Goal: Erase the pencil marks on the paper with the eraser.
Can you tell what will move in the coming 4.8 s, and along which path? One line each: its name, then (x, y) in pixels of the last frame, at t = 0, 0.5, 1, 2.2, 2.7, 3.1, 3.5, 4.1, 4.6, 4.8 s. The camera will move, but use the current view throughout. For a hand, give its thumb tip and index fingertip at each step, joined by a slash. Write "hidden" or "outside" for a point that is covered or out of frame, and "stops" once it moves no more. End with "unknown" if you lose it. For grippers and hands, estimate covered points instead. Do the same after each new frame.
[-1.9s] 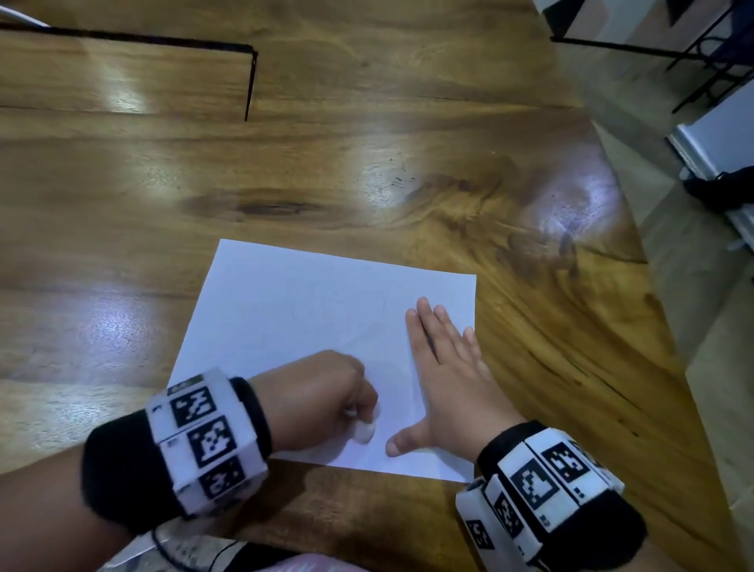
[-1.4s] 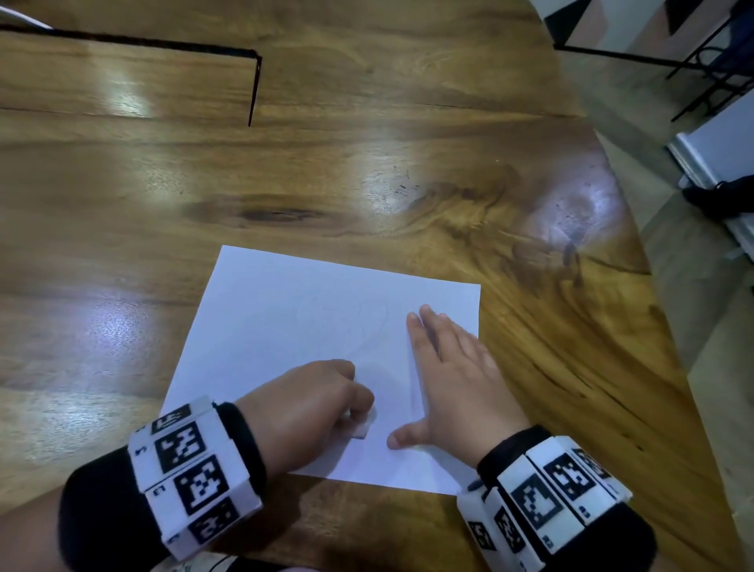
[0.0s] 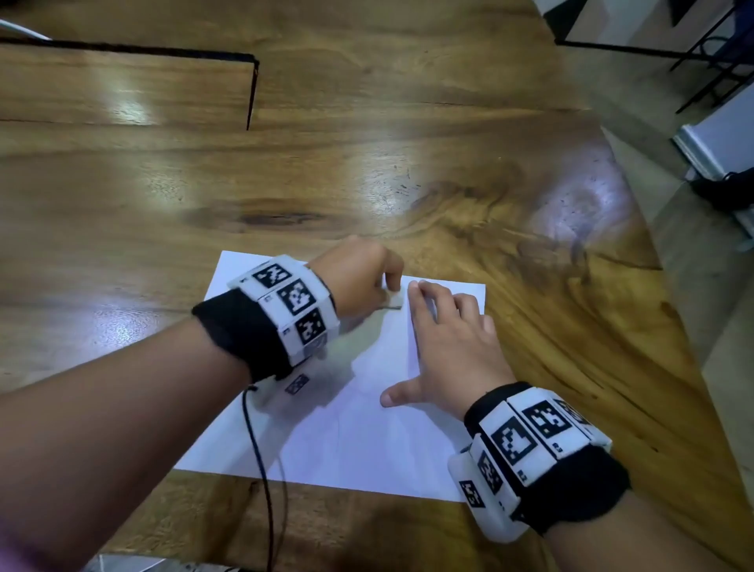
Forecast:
small white eraser: (392, 300) (388, 294) (387, 287) (383, 292) (391, 303) (367, 342) (371, 330) (375, 291) (372, 296) (376, 324)
left hand: (392, 292)/(397, 288) (387, 288)/(392, 285) (387, 278)/(390, 274) (379, 288)/(382, 287) (388, 297)/(392, 297) (369, 333)/(373, 330) (371, 317)/(371, 323) (369, 282)/(376, 280) (375, 289)/(376, 285) (382, 313)/(380, 316)
right hand: (373, 398)/(409, 276) (372, 396)/(410, 274) (372, 395)/(410, 275) (372, 399)/(403, 273) (370, 398)/(401, 275) stops

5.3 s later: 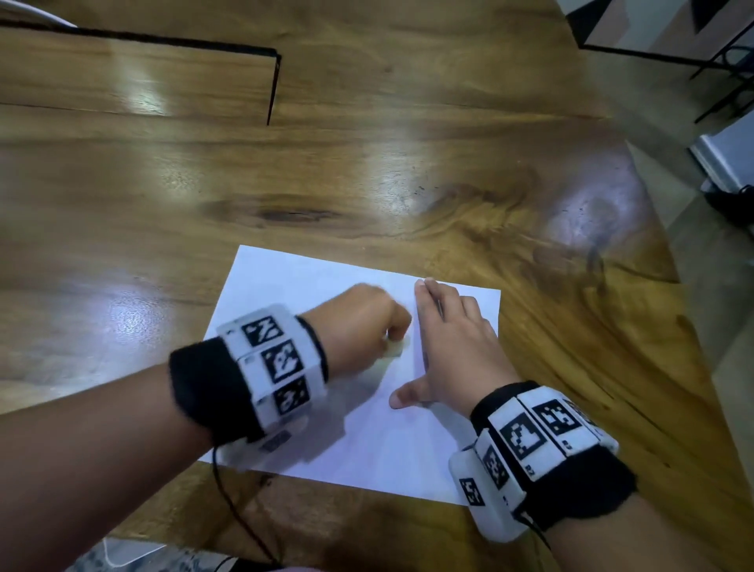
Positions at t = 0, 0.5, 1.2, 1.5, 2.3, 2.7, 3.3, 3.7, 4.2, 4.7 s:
small white eraser: (394, 347) (383, 365) (359, 381) (369, 324) (351, 364) (378, 294) (362, 340) (369, 308) (391, 324) (367, 354)
left hand: (398, 330)/(399, 332) (384, 356)/(384, 363) (344, 381)/(345, 388) (374, 314)/(374, 313) (354, 361)/(346, 370) (381, 288)/(381, 285) (376, 329)/(363, 336) (374, 298)/(370, 300) (393, 313)/(390, 317) (360, 344)/(363, 351)

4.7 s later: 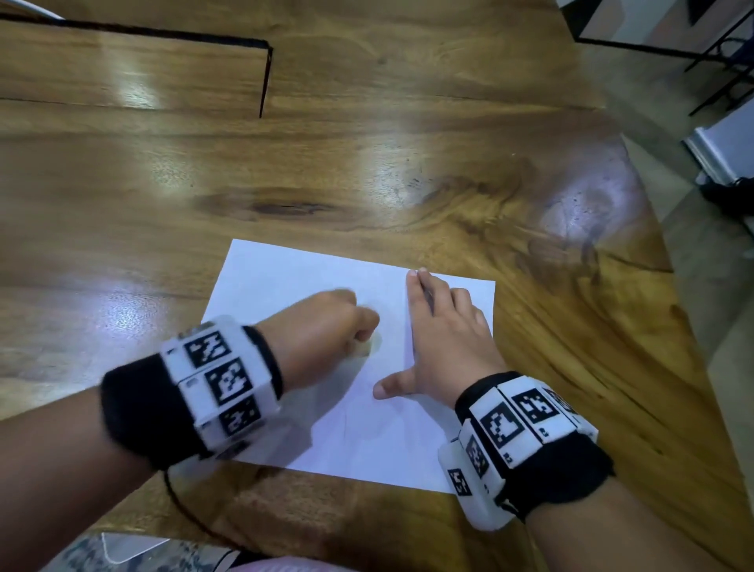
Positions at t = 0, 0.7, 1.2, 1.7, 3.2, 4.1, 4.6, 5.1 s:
small white eraser: (362, 346) (399, 324) (380, 336) (353, 361) (345, 318) (323, 356) (322, 336) (318, 333)
left hand: (354, 336)/(357, 343) (397, 311)/(398, 316) (375, 325)/(380, 332) (347, 350)/(346, 356) (343, 303)/(349, 302) (330, 347)/(320, 353) (325, 320)/(328, 320) (323, 317)/(323, 319)
right hand: (366, 390)/(410, 263) (393, 399)/(417, 269) (393, 399)/(418, 268) (392, 394)/(419, 266) (342, 374)/(370, 258) (341, 372)/(370, 258) (325, 378)/(358, 256) (325, 377)/(353, 253)

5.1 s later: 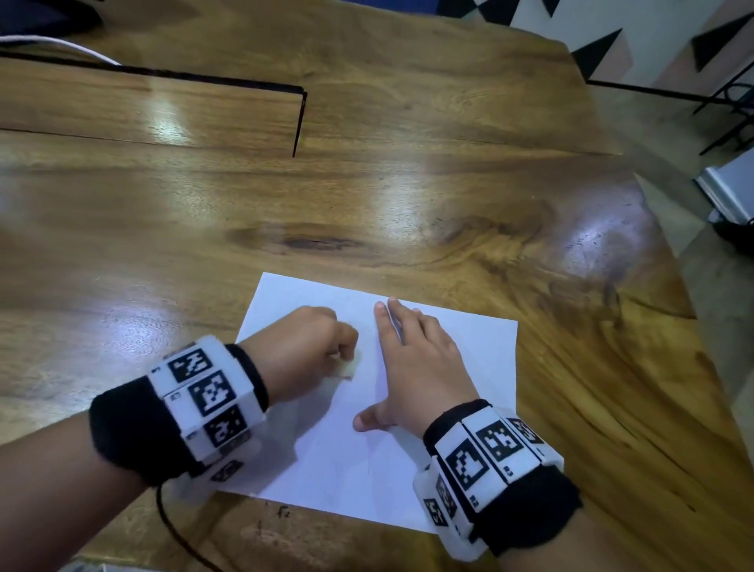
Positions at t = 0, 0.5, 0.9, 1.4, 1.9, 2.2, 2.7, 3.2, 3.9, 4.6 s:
small white eraser: (344, 368) (345, 388) (354, 387) (359, 355) (364, 377) (364, 373) (356, 371) (343, 405) (337, 343) (341, 330)
left hand: (349, 353)/(349, 354) (340, 376)/(345, 384) (346, 378)/(349, 385) (362, 340)/(364, 338) (371, 363)/(373, 363) (370, 361)/(366, 367) (363, 357)/(357, 367) (344, 401)/(342, 402) (345, 333)/(342, 332) (352, 321)/(336, 328)
right hand: (349, 412)/(380, 290) (348, 412)/(379, 290) (347, 413)/(381, 292) (370, 424)/(414, 299) (372, 424)/(415, 299) (371, 425)/(414, 301) (370, 423)/(415, 300) (343, 410)/(371, 297) (351, 411)/(373, 295) (352, 410)/(376, 297)

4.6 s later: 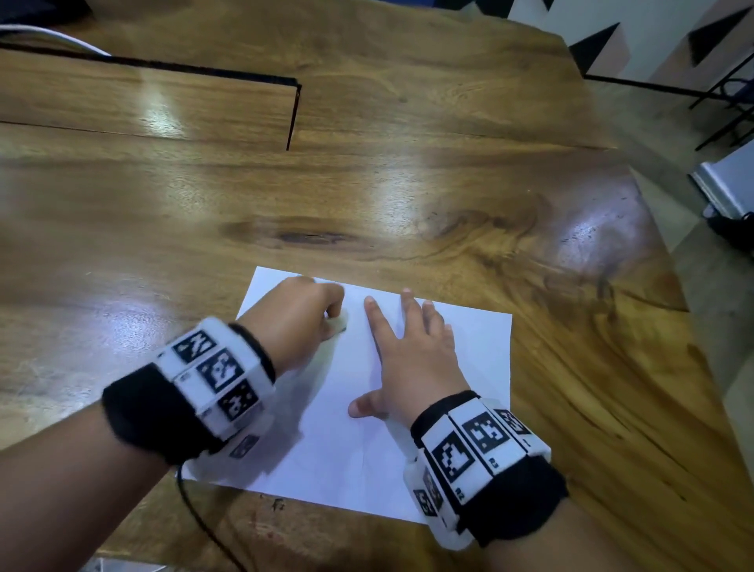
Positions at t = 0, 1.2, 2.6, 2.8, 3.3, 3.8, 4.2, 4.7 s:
small white eraser: (336, 324) (321, 355) (351, 322) (357, 320) (345, 391) (335, 365) (318, 386) (322, 407)
white sheet of paper: (358, 393) (358, 393) (358, 393) (358, 393) (358, 393) (358, 393) (358, 393) (377, 403)
left hand: (347, 315)/(330, 322) (328, 350)/(319, 354) (351, 314)/(354, 306) (356, 310)/(356, 305) (344, 382)/(340, 389) (339, 352)/(338, 358) (320, 384)/(322, 382) (311, 395)/(326, 396)
right hand: (347, 404)/(371, 291) (345, 405)/(369, 291) (344, 407)/(383, 289) (346, 408)/(390, 294) (346, 405)/(391, 295) (347, 406)/(390, 296) (355, 417)/(398, 305) (387, 436)/(424, 318)

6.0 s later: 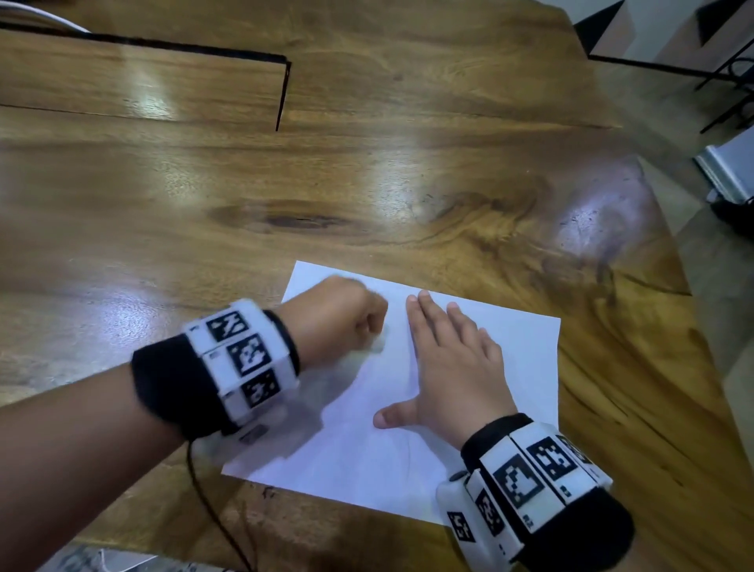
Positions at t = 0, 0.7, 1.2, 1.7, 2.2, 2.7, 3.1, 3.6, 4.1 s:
small white eraser: (375, 341) (386, 337) (371, 366) (357, 357) (349, 382) (341, 350) (359, 297) (363, 330) (356, 342)
left hand: (375, 329)/(379, 327) (385, 324)/(383, 331) (370, 350)/(366, 363) (355, 344)/(354, 351) (343, 374)/(347, 375) (342, 338)/(328, 348) (356, 290)/(358, 288) (361, 321)/(360, 328) (360, 332)/(357, 338)
right hand: (368, 412)/(414, 285) (369, 412)/(415, 285) (368, 410)/(414, 285) (369, 411)/(415, 284) (354, 400)/(373, 279) (348, 399)/(371, 276) (348, 400)/(371, 278) (348, 401)/(377, 274) (348, 401)/(377, 274)

